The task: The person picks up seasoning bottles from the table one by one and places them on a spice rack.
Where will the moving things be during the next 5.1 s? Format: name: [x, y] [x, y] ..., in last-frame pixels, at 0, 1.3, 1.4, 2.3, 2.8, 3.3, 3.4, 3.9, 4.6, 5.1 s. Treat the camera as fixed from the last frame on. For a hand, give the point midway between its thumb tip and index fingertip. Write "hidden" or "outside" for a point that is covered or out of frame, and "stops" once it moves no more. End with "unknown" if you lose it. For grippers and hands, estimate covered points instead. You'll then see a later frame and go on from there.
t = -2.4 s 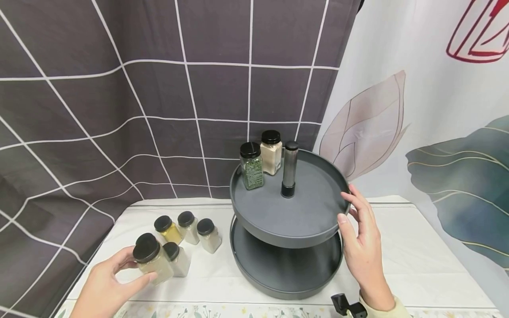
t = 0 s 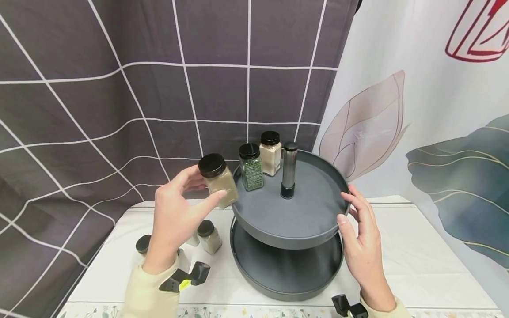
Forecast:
tan spice jar with black lid: [219, 180] [249, 182] [248, 182] [250, 184] [248, 184] [247, 184] [245, 178] stops
left hand: [220, 181] [251, 180] [251, 180] [253, 182] [252, 184] [248, 183] [244, 181] [222, 187] [187, 207] [175, 216]
right hand: [345, 206] [345, 206] [345, 206] [345, 206] [345, 205] [345, 205] [345, 206] [345, 206] [352, 202] [355, 201]

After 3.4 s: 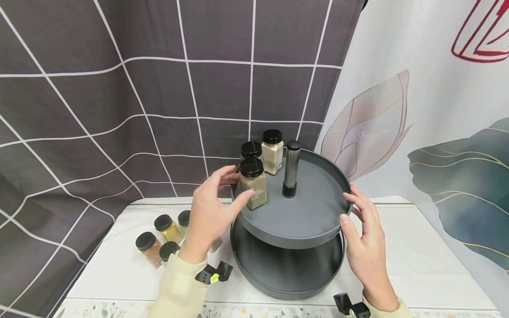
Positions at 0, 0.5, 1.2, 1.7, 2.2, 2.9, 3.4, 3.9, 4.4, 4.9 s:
left hand: [246, 180] [224, 185] [188, 205] [176, 214] [158, 220] [142, 225] [141, 230] [143, 235] [146, 241] [150, 245]
right hand: [348, 206] [348, 206] [355, 203] [358, 201] [362, 202] [359, 204] [354, 206] [349, 213] [349, 209] [349, 205]

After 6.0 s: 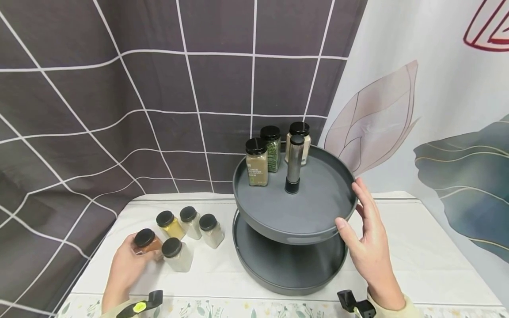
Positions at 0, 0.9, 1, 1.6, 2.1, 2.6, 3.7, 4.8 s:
orange-red spice jar with black lid: [149, 244] [140, 234] [138, 232] [145, 226] [151, 216] [162, 202] [201, 177] [250, 174]
left hand: [153, 245] [141, 234] [140, 232] [148, 225] [154, 215] [166, 202] [206, 176] [255, 173]

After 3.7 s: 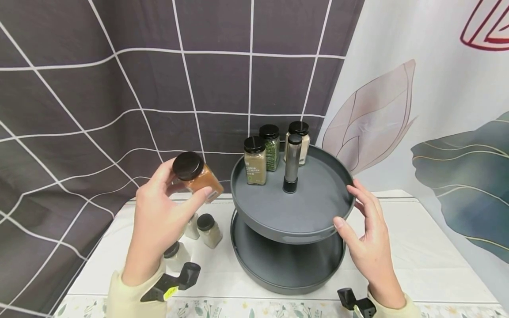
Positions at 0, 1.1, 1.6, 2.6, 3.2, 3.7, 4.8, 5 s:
orange-red spice jar with black lid: [198, 177] [247, 173] [250, 178] [250, 178] [249, 173] stops
left hand: [204, 176] [253, 172] [256, 175] [255, 177] [224, 176] [188, 197] [166, 220] [167, 223]
right hand: [347, 203] [347, 204] [347, 204] [346, 203] [354, 200] stops

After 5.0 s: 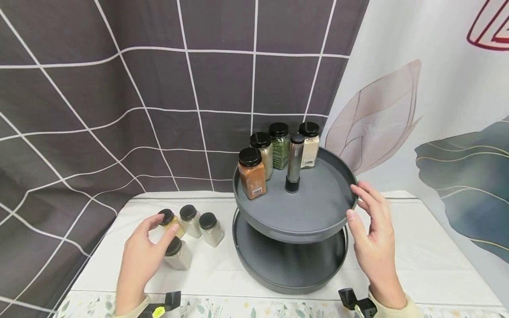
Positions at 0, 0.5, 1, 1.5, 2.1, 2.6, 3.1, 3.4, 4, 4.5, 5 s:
white seasoning jar with black lid: [178, 254] [178, 254] [178, 254] [178, 254] [176, 251] [175, 251] [175, 252] [175, 252] [173, 247] [168, 241] [166, 234]
left hand: [170, 221] [166, 228] [170, 235] [174, 245] [178, 253] [180, 255] [180, 255] [181, 255] [178, 248] [173, 241] [171, 234]

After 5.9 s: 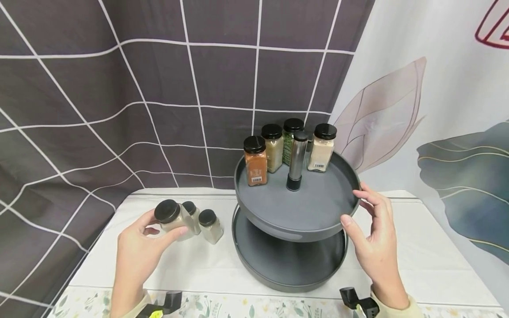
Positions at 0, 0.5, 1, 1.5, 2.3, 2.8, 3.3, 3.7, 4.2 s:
white seasoning jar with black lid: [175, 220] [181, 208] [187, 189] [209, 167] [248, 164] [256, 175] [258, 180] stops
left hand: [180, 220] [186, 212] [193, 191] [217, 170] [254, 168] [262, 177] [264, 182] stops

